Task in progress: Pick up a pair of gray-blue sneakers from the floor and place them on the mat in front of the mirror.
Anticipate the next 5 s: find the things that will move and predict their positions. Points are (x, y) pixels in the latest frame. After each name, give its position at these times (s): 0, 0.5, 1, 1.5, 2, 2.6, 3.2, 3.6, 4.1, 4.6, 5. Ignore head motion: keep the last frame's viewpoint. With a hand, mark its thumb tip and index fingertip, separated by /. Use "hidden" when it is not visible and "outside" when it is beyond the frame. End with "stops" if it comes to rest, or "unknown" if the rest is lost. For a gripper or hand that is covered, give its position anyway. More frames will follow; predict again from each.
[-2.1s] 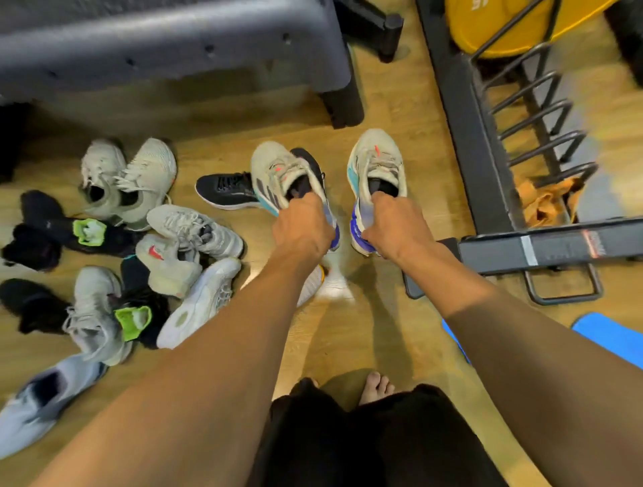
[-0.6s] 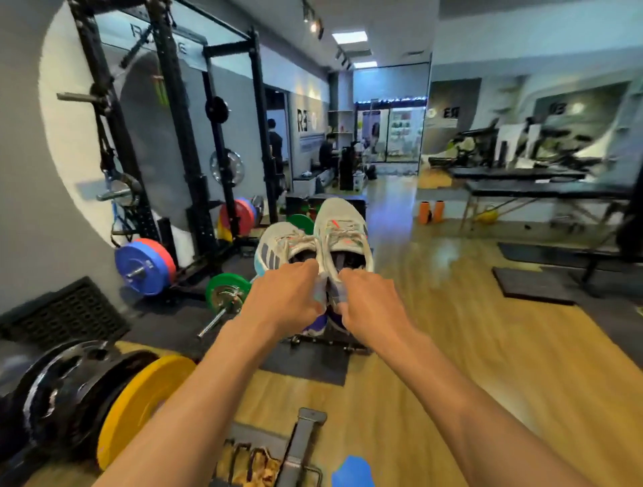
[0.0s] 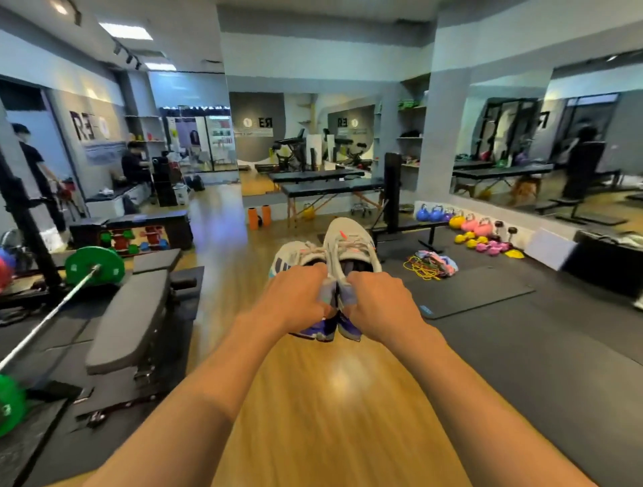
gray-blue sneaker: (300, 281) (447, 254) (522, 236) (605, 227) outside outside outside outside outside outside outside
gray-blue sneaker: (352, 269) (489, 253) (561, 239) outside outside outside outside outside outside outside outside
left hand: (332, 306)/(318, 286) (461, 267)/(456, 258) (533, 247)/(530, 235) (615, 236)/(614, 226) outside outside outside outside outside outside outside
right hand: (349, 299)/(352, 292) (486, 269)/(488, 265) (555, 250)/(560, 247) (636, 238)/(642, 236) outside outside outside outside outside outside outside

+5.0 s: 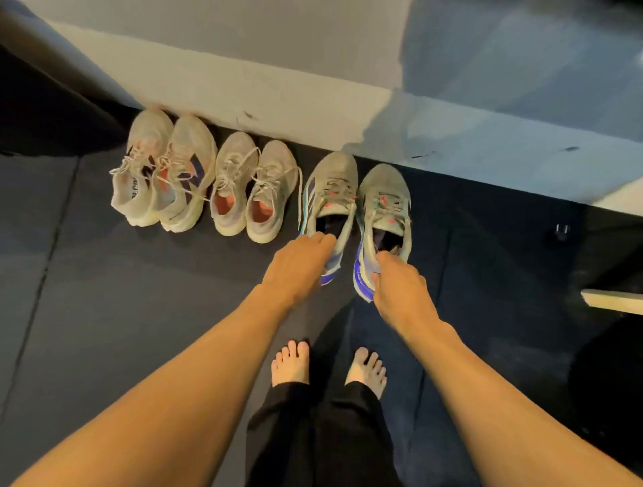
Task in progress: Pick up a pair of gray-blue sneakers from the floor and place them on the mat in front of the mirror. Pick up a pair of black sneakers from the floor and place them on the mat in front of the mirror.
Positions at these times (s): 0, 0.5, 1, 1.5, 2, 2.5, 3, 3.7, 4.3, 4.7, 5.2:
gray-blue sneaker: (329, 211) (317, 198) (314, 172) (314, 172) hidden hidden hidden hidden hidden hidden hidden
gray-blue sneaker: (383, 226) (355, 206) (355, 177) (355, 177) hidden hidden hidden hidden hidden hidden hidden
left hand: (322, 265)/(323, 254) (304, 247)/(309, 238) (320, 186)/(314, 186) unknown
right hand: (380, 278)/(380, 274) (351, 258)/(348, 244) (341, 209)/(331, 194) unknown

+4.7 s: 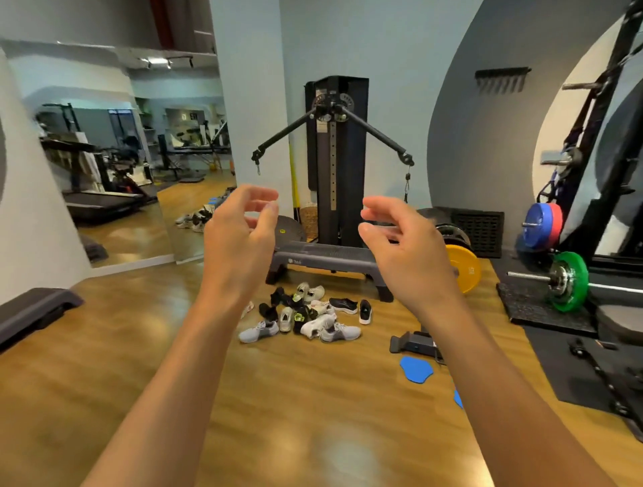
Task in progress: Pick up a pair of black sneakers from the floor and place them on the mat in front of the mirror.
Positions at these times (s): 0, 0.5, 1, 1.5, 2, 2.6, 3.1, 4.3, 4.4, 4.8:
black sneaker with white sole: (343, 305) (343, 305) (343, 305) (343, 305) (343, 305) (343, 305) (343, 307) (391, 176) (394, 165) (406, 141)
black sneaker with white sole: (365, 312) (365, 312) (365, 312) (365, 312) (365, 312) (365, 312) (365, 311) (408, 188) (413, 176) (440, 155)
left hand: (273, 198)/(280, 192) (295, 188)/(298, 187) (312, 202)/(314, 202) (325, 218)/(326, 218) (345, 241)/(346, 242) (354, 294)/(353, 294) (355, 313)/(351, 313) (392, 179)/(390, 179) (395, 168)/(393, 168) (412, 150)/(409, 149)
right hand: (364, 223)/(362, 196) (338, 196)/(338, 186) (335, 210)/(335, 205) (342, 222)/(344, 220) (356, 245)/(357, 244) (361, 298)/(362, 298) (361, 316)/(363, 316) (397, 186)/(398, 184) (400, 175)/(402, 173) (420, 156)/(423, 152)

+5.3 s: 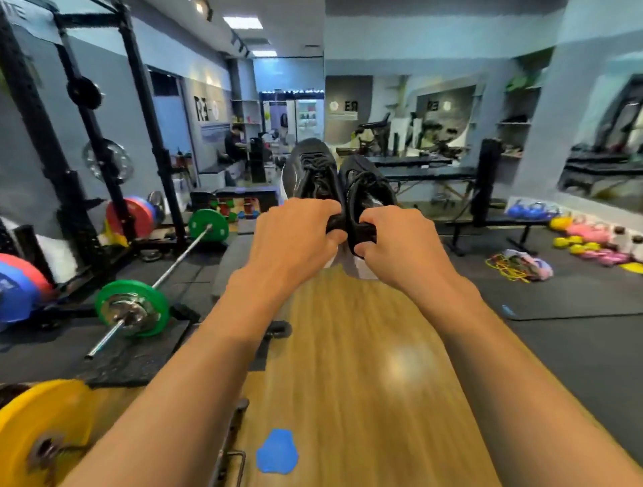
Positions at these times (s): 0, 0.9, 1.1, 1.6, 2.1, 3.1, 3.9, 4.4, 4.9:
black sneaker with white sole: (313, 196) outside outside outside outside outside outside outside outside
black sneaker with white sole: (367, 207) outside outside outside outside outside outside outside outside
left hand: (347, 227)/(333, 228) outside outside outside outside outside outside outside outside
right hand: (358, 239)/(362, 237) outside outside outside outside outside outside outside outside

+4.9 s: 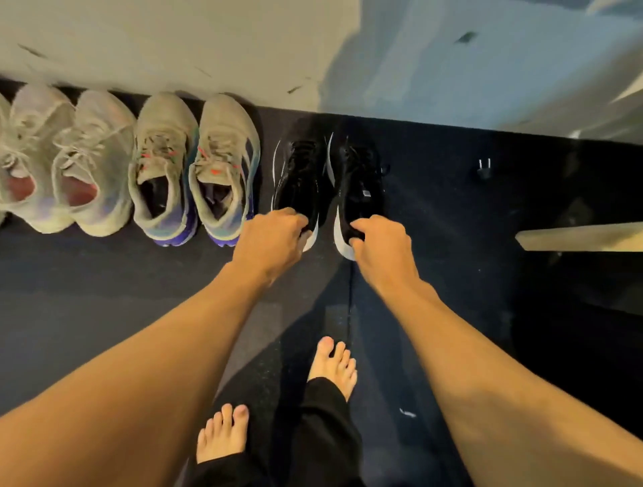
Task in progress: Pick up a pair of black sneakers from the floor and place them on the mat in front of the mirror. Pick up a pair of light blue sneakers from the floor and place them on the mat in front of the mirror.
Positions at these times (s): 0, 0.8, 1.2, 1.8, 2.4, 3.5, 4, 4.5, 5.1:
black sneaker with white sole: (300, 184) (288, 149) (288, 149) hidden hidden hidden hidden hidden hidden
left hand: (309, 230)/(295, 232) (299, 60)/(297, 95) unknown
right hand: (362, 238)/(357, 235) (352, 124)/(338, 103) unknown

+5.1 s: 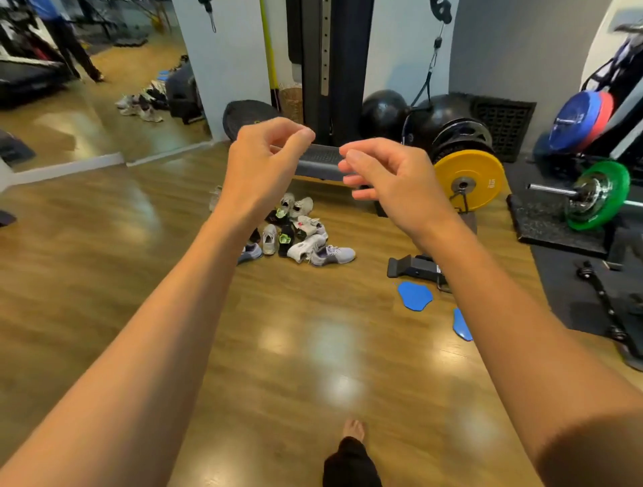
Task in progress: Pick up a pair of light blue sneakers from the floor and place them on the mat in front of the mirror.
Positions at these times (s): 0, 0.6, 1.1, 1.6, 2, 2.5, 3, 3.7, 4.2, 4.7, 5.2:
light blue sneaker: (334, 255) (334, 255) (334, 255) (334, 255) (334, 255) (334, 255) (335, 254) (299, 239) (263, 250) (235, 240) (216, 255)
left hand: (309, 127)/(318, 135) (287, 122)/(291, 127) (298, 159)/(300, 164) (304, 222)/(305, 225) (307, 242)/(307, 245) (310, 248)/(313, 247) (319, 256)/(322, 254) (285, 246)/(286, 241) (259, 255)/(257, 250) (243, 243)/(237, 242) (229, 254)/(223, 255)
right hand: (352, 151)/(339, 147) (299, 118)/(295, 120) (312, 151)/(308, 155) (311, 218)/(309, 220) (308, 245)/(312, 246) (312, 253)/(316, 253) (322, 250)/(321, 248) (300, 230)/(299, 229) (272, 232)/(271, 231) (255, 236)/(253, 236) (254, 253)/(252, 250)

